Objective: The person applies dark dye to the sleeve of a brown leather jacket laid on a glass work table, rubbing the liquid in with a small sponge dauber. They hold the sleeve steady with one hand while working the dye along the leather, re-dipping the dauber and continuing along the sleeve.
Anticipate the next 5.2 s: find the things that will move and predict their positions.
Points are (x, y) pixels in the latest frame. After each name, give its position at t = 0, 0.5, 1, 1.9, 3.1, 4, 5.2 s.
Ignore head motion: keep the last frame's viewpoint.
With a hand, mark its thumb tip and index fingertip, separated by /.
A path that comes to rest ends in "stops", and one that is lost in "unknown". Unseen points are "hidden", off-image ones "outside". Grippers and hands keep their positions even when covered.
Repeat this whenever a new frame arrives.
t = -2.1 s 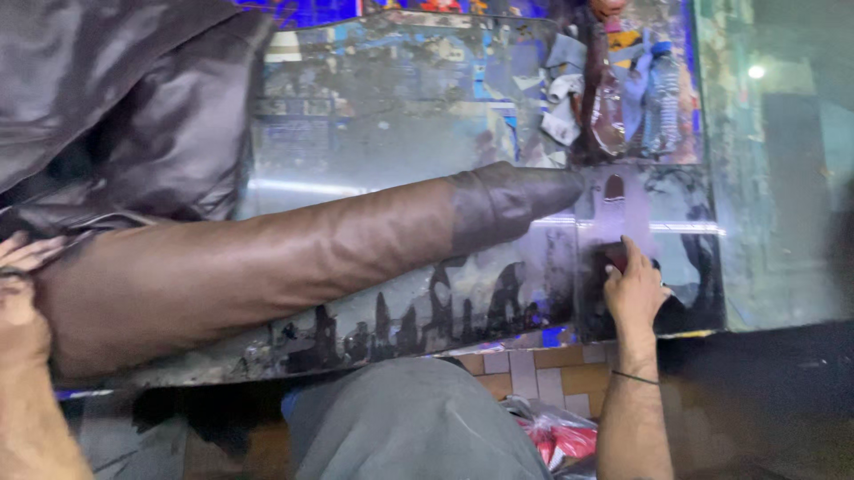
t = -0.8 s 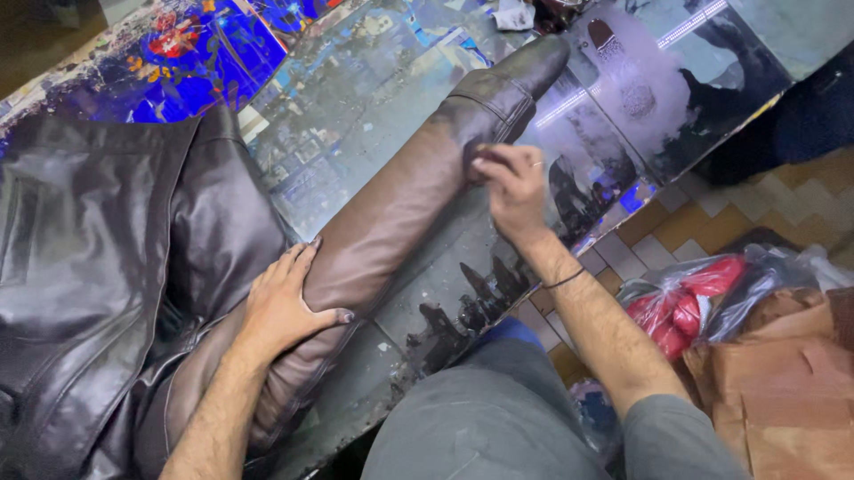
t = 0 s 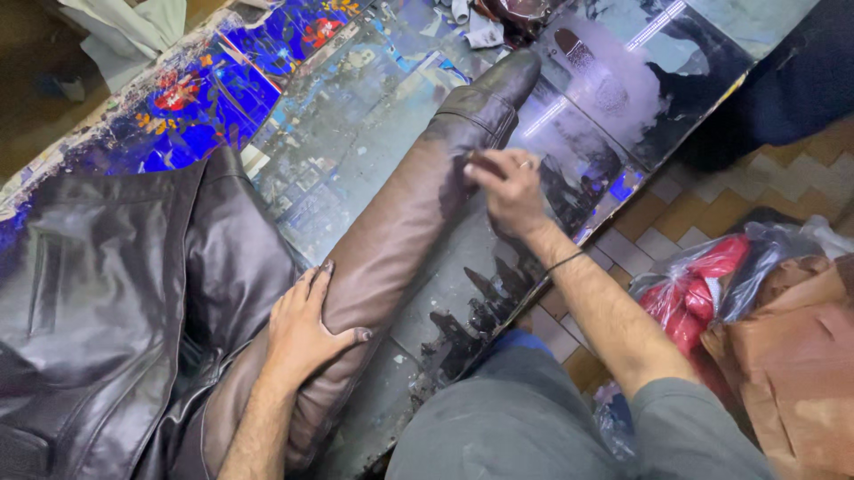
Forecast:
brown leather jacket: (233, 307) (220, 307) (220, 310) (227, 306) (221, 309) (257, 281) (248, 284)
small dark sponge dauber: (478, 169) (433, 219) (460, 139) (458, 236) (451, 153) (607, 93) (608, 93)
left hand: (366, 337)/(325, 264) (367, 338)/(326, 268) (374, 340)/(329, 270) (374, 340)/(330, 269) (391, 343)/(348, 280) (371, 326)/(353, 281) (369, 273)/(355, 230)
right hand: (484, 179)/(470, 168) (459, 214)/(440, 206) (463, 163)/(443, 154) (465, 233)/(456, 220) (469, 163)/(445, 161) (598, 86)/(599, 62) (608, 89)/(606, 67)

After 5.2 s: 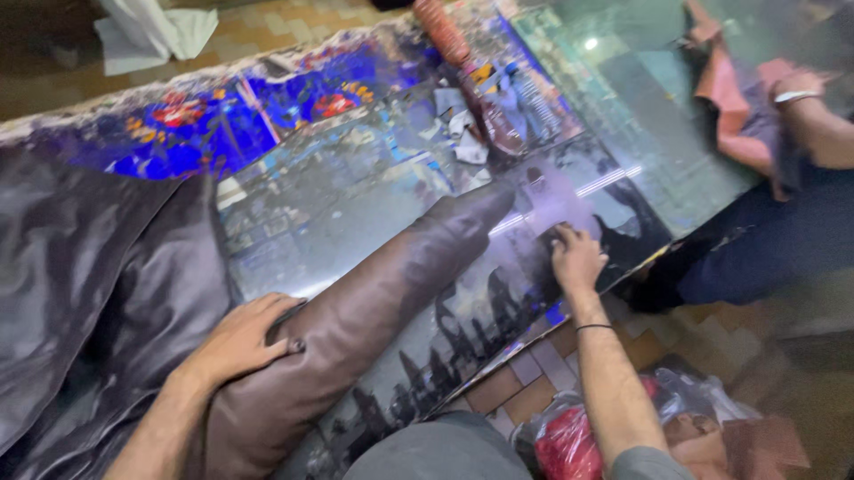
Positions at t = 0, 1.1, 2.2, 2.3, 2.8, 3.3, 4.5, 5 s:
brown leather jacket: (167, 327) (143, 381) (156, 353) (155, 351) (156, 355) (142, 351) (144, 363) (122, 374)
small dark sponge dauber: (552, 240) (470, 277) (432, 323) (419, 348) (433, 329) (454, 265) (417, 297) (458, 251)
left hand: (298, 345)/(298, 297) (352, 439)/(339, 381) (312, 408)/(299, 339) (312, 411)/(298, 340) (314, 410)/(298, 342) (321, 417)/(303, 348) (337, 433)/(326, 369) (320, 408)/(312, 351)
right hand: (553, 237)/(555, 219) (475, 295)/(460, 279) (437, 335)/(427, 322) (431, 345)/(421, 334) (439, 333)/(429, 320) (463, 277)/(447, 261) (441, 302)/(434, 282) (451, 270)/(441, 249)

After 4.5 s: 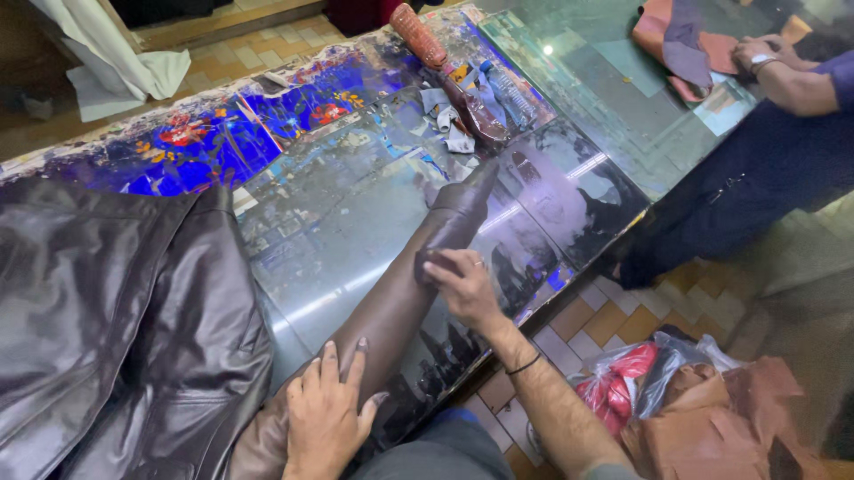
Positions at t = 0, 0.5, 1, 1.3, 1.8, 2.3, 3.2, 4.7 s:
brown leather jacket: (194, 347) (183, 353) (176, 363) (189, 359) (206, 365) (199, 385) (200, 400) (235, 357)
small dark sponge dauber: (432, 268) (465, 221) (463, 218) (469, 218) (454, 240) (444, 242) (437, 293) (549, 194)
left hand: (376, 399)/(359, 339) (358, 375)/(344, 325) (380, 389)/(344, 333) (384, 392)/(345, 337) (393, 404)/(355, 357) (379, 405)/(343, 382) (369, 400)/(333, 384) (361, 415)/(324, 397)
right hand: (455, 271)/(447, 251) (460, 240)/(450, 221) (466, 233)/(450, 218) (471, 237)/(453, 223) (465, 250)/(446, 241) (460, 246)/(440, 236) (461, 290)/(431, 284) (545, 198)/(546, 183)

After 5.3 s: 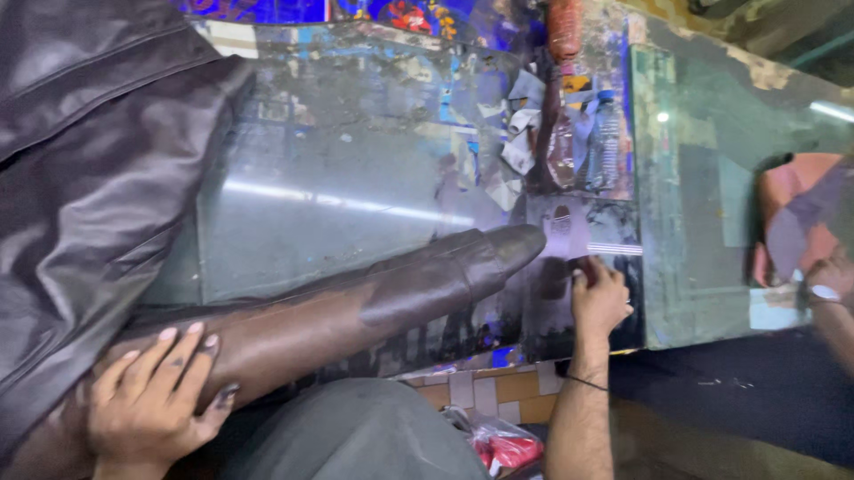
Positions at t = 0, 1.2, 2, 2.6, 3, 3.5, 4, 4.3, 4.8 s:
brown leather jacket: (120, 240) (86, 277) (71, 274) (93, 235) (92, 215) (47, 256) (44, 181) (76, 186) (76, 185)
small dark sponge dauber: (582, 272) (327, 331) (339, 335) (418, 330) (463, 363) (406, 361) (393, 258) (387, 282) (423, 318)
left hand: (226, 378)/(207, 341) (183, 449)/(165, 383) (170, 449)/(157, 378) (151, 453)/(144, 377) unknown
right hand: (568, 277)/(577, 264) (345, 338)/(337, 315) (348, 359)/(330, 330) (409, 351)/(414, 331) (463, 373)/(486, 354) (410, 377)/(416, 341) (396, 288)/(407, 240) (394, 306)/(396, 270) (431, 336)/(423, 304)

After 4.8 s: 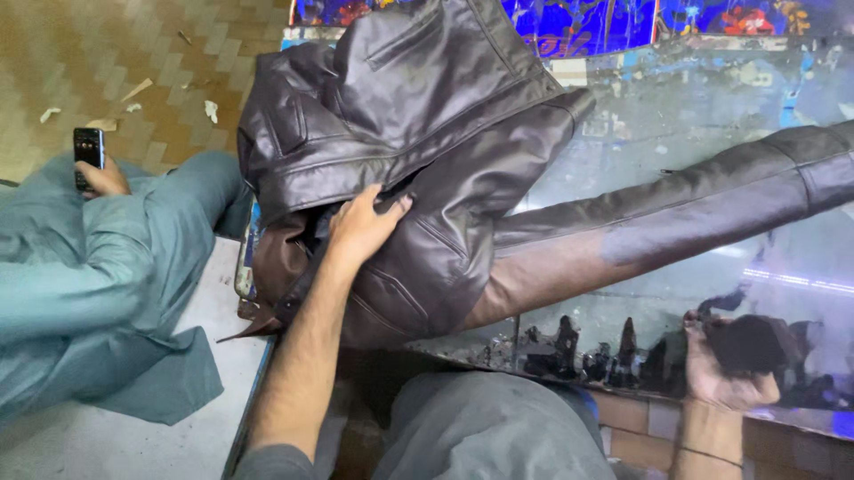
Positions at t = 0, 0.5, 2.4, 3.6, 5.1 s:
brown leather jacket: (434, 193) (389, 195) (446, 215) (400, 175) (409, 176)
small dark sponge dauber: (753, 345) (738, 329) outside (676, 282) (544, 246)
left hand: (408, 205)/(379, 187) (286, 198)/(266, 203) (440, 260)/(446, 252) (418, 218)/(415, 206) (421, 224)/(417, 212)
right hand: (766, 368)/(752, 330) (757, 353)/(752, 318) outside (667, 289)/(709, 274) (567, 267)/(566, 240)

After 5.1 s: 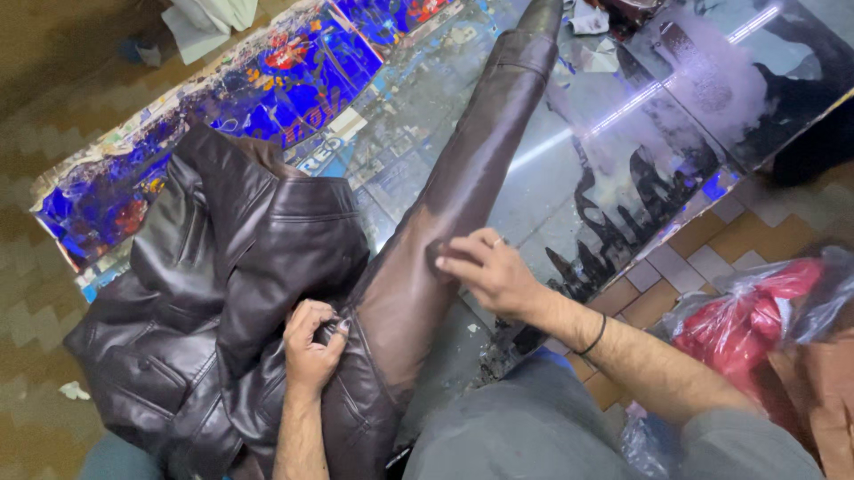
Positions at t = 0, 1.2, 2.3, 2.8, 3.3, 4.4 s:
brown leather jacket: (300, 293) (284, 294) (275, 302) (277, 306) (273, 308) (267, 321)
small dark sponge dauber: (443, 256) (483, 243) (459, 213) (467, 205) (517, 110) (430, 256)
left hand: (343, 325)/(331, 321) (363, 331)/(350, 325) (392, 359)/(380, 338) (393, 358)/(381, 335) (393, 356)/(381, 334) (387, 360)/(374, 340)
right hand: (472, 254)/(452, 239) (485, 261)/(468, 250) (466, 235)/(445, 218) (489, 204)/(463, 195) (512, 132)/(500, 112) (442, 275)/(418, 259)

